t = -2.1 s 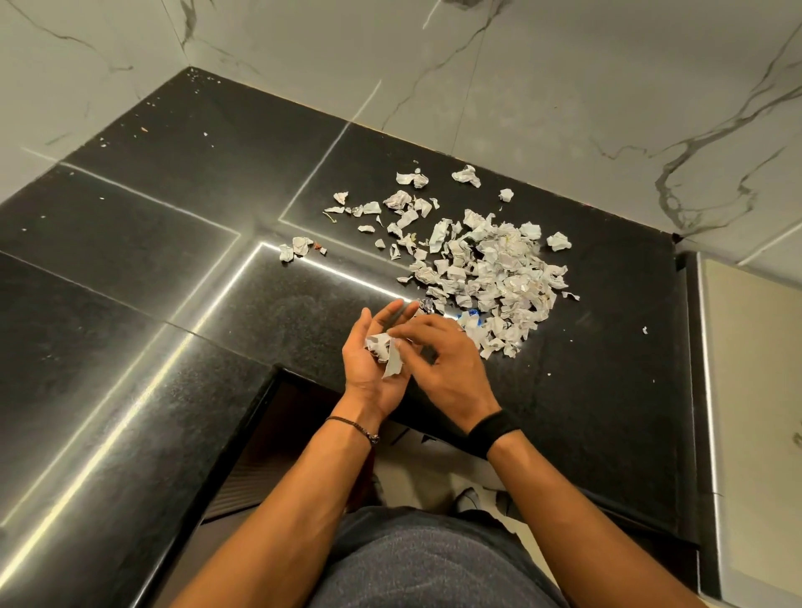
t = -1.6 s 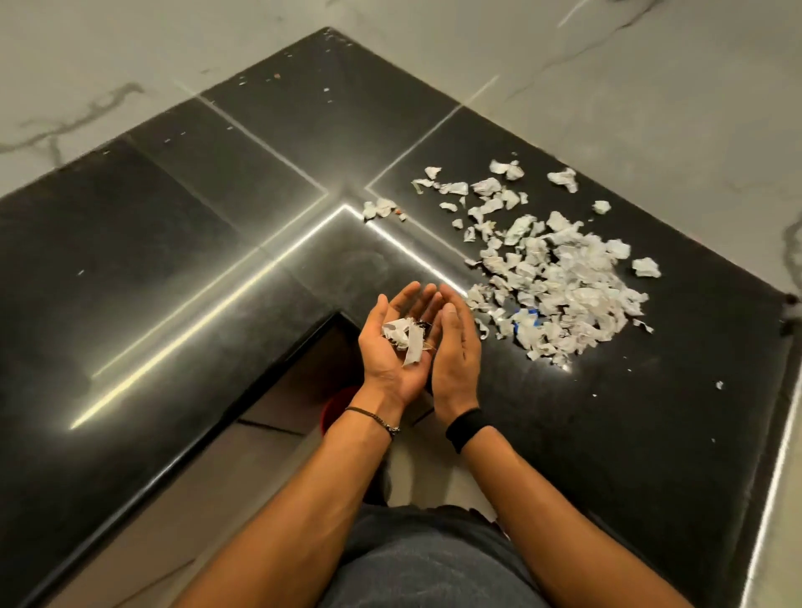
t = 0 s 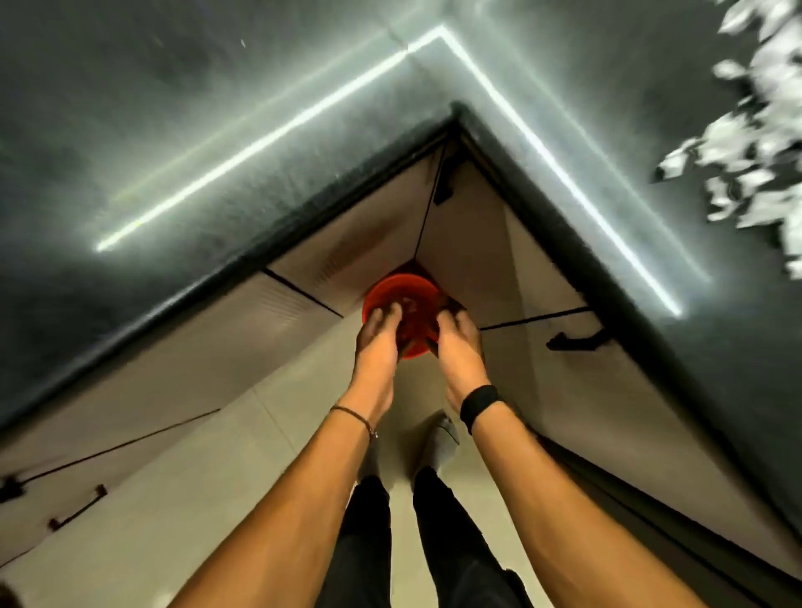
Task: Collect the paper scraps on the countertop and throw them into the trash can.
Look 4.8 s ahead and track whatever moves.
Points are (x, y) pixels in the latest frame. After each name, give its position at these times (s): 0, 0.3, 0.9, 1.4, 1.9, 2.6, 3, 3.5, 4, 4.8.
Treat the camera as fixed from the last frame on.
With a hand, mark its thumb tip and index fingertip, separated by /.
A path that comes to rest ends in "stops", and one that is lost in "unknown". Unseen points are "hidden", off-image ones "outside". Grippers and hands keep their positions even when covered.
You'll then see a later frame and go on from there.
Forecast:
handful of white paper scraps: hidden hidden hidden hidden (670, 86) (664, 71) (644, 71) (598, 9) outside (585, 2)
left hand: (393, 307)/(395, 309) (429, 327)/(421, 292) (649, 236)/(649, 205) (756, 64)/(762, 76) outside/(784, 36) outside/(750, 14) outside/(730, 25) outside outside outside
right hand: (438, 310)/(437, 302) (495, 323)/(492, 290) (691, 303)/(733, 247) (728, 199)/(725, 179) (791, 81)/outside (749, 87)/(764, 66) (711, 129)/(712, 113) (678, 64)/(682, 40) (725, 47)/(731, 27) outside

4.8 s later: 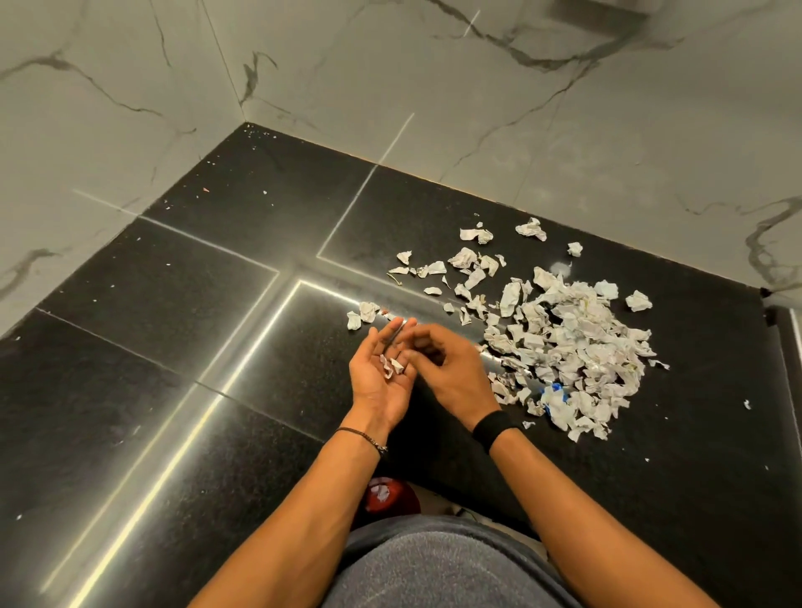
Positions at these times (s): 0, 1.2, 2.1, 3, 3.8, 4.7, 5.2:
handful of white paper scraps: (391, 366) (341, 347) (324, 343) (361, 311) (372, 291) (378, 281) (360, 280)
left hand: (379, 331)/(405, 325) (324, 315)/(346, 303) (305, 317)/(330, 304) (344, 280)/(369, 271) (355, 263)/(380, 256) (362, 254)/(389, 247) (345, 253)/(369, 246)
right hand: (410, 355)/(403, 340) (360, 316)/(351, 308) (334, 325)/(334, 316) (399, 278)/(399, 270) (398, 271)/(392, 263) (390, 257)/(388, 256) (403, 257)/(404, 259)

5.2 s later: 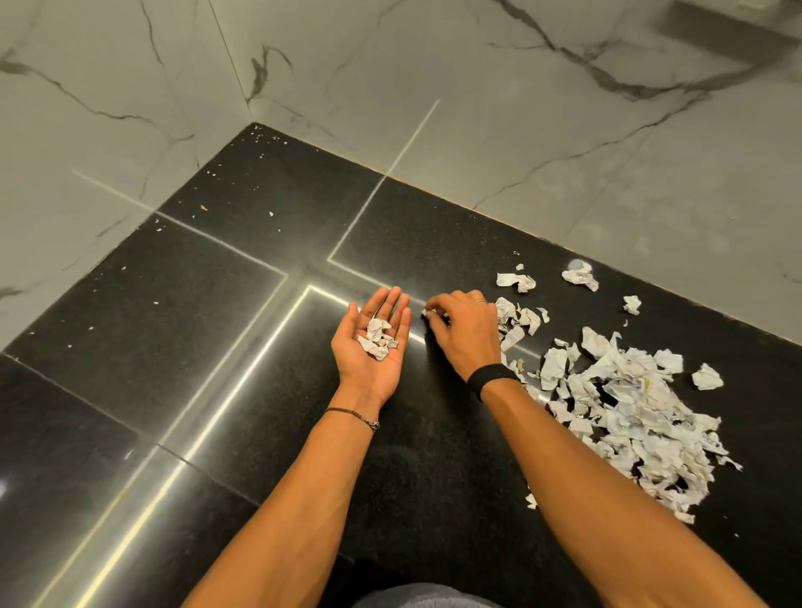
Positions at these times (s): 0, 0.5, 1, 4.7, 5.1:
handful of white paper scraps: (377, 338) (406, 365) (391, 477) hidden hidden
left hand: (361, 306)/(390, 296) (387, 327)/(422, 309) (364, 435)/(405, 414) unknown
right hand: (429, 311)/(429, 311) (459, 341)/(444, 329) (460, 459)/(439, 431) (582, 548)/(578, 539) (595, 543)/(592, 520)

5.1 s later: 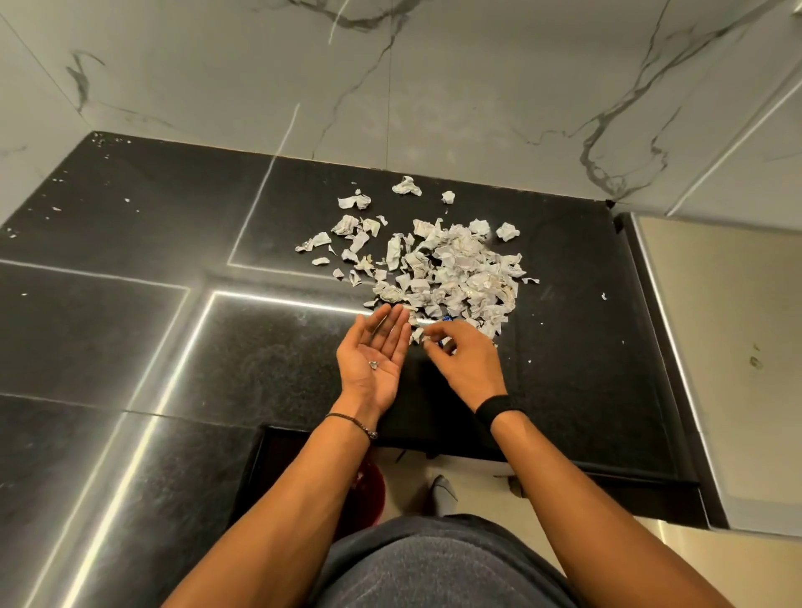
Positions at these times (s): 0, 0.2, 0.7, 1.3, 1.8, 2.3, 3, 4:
handful of white paper scraps: (373, 365) (370, 367) (372, 358) (369, 352) (352, 358) (358, 358) (358, 357) (351, 351)
left hand: (371, 318)/(391, 314) (367, 318)/(389, 316) (360, 319)/(385, 315) (354, 317)/(377, 312) (335, 320)/(361, 312) (344, 325)/(369, 315) (342, 323)/(368, 315) (335, 318)/(360, 310)
right hand: (427, 343)/(423, 330) (425, 346)/(424, 330) (408, 334)/(411, 323) (399, 332)/(397, 324) (409, 346)/(412, 344) (396, 342)/(392, 335) (373, 342)/(370, 335) (393, 327)/(392, 316)

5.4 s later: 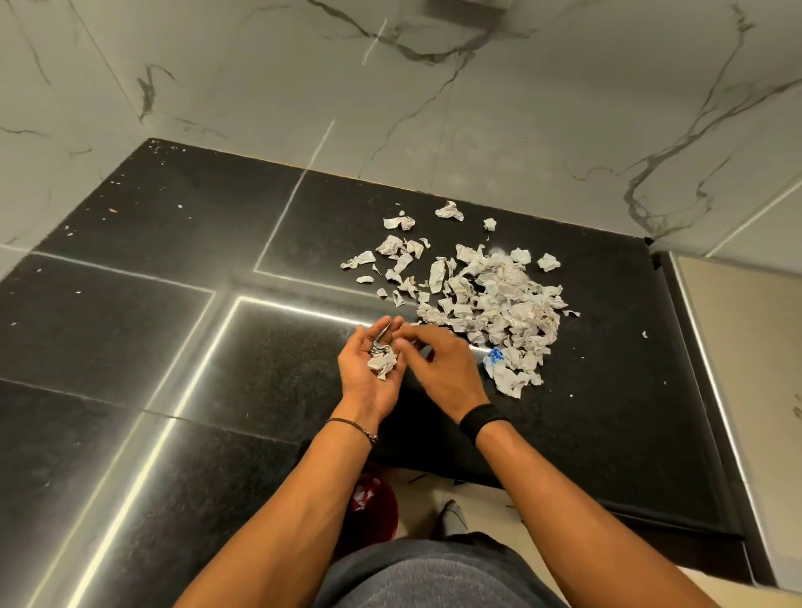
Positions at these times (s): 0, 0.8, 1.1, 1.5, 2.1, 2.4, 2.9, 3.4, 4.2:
handful of white paper scraps: (382, 360) (372, 322) (345, 318) (354, 312) (359, 330) (346, 369) (365, 551) (370, 560) hidden
left hand: (368, 330)/(393, 326) (355, 295)/(378, 289) (333, 290)/(354, 282) (341, 285)/(365, 276) (343, 300)/(371, 287) (329, 338)/(351, 319) (334, 528)/(353, 492) (357, 560)/(369, 539) (352, 558)/(352, 544)
right hand: (400, 344)/(396, 338) (388, 291)/(389, 289) (395, 298)/(394, 295) (398, 297)/(394, 293) (397, 293)/(384, 283) (384, 328)/(372, 318) (384, 489)/(363, 479) (368, 546)/(371, 533) (381, 536)/(378, 524)

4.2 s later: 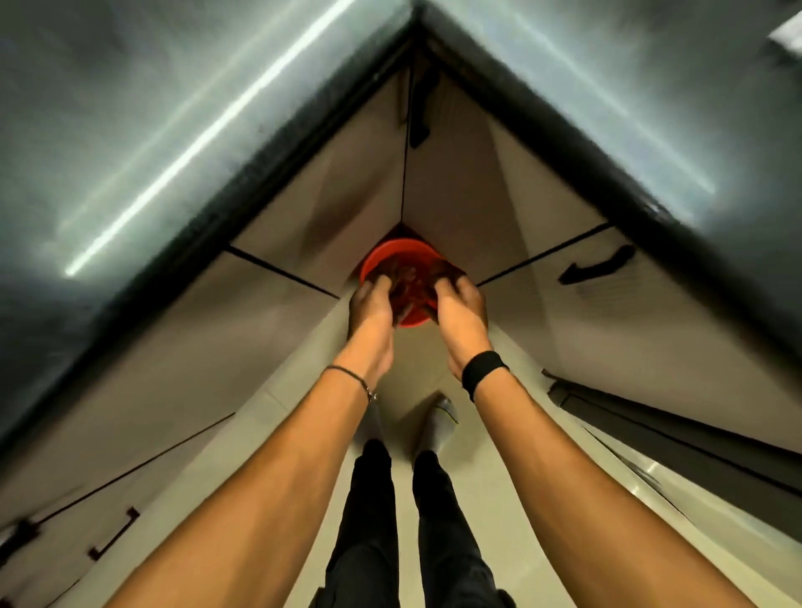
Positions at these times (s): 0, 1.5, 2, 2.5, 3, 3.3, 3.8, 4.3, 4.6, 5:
left hand: (389, 281)/(395, 270) outside outside outside outside outside outside outside outside outside
right hand: (433, 280)/(434, 271) outside outside outside outside outside outside outside outside outside

